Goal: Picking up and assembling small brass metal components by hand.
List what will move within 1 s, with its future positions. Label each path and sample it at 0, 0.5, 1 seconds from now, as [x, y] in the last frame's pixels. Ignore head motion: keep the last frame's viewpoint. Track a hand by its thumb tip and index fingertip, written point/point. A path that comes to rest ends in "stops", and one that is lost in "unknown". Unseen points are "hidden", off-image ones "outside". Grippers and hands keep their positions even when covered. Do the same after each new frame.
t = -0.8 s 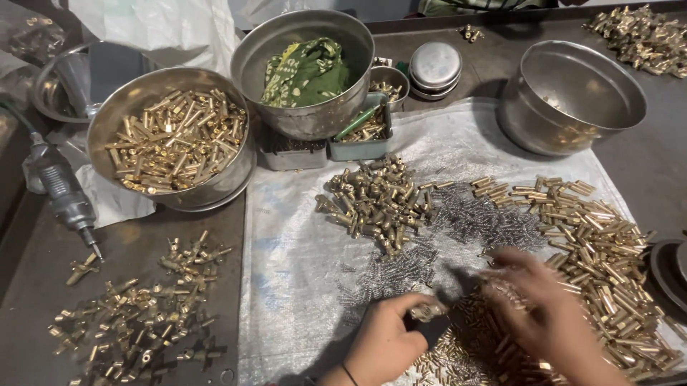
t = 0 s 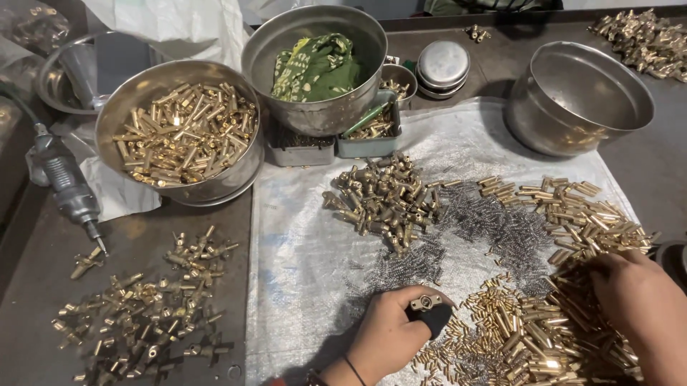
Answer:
small brass tube: hidden [476, 295] [462, 303]
left hand: [442, 316]/[450, 306] [437, 319]/[444, 290] [432, 327]/[446, 305]
right hand: [596, 274]/[602, 261] [491, 303]/[486, 281] [470, 309]/[461, 297]

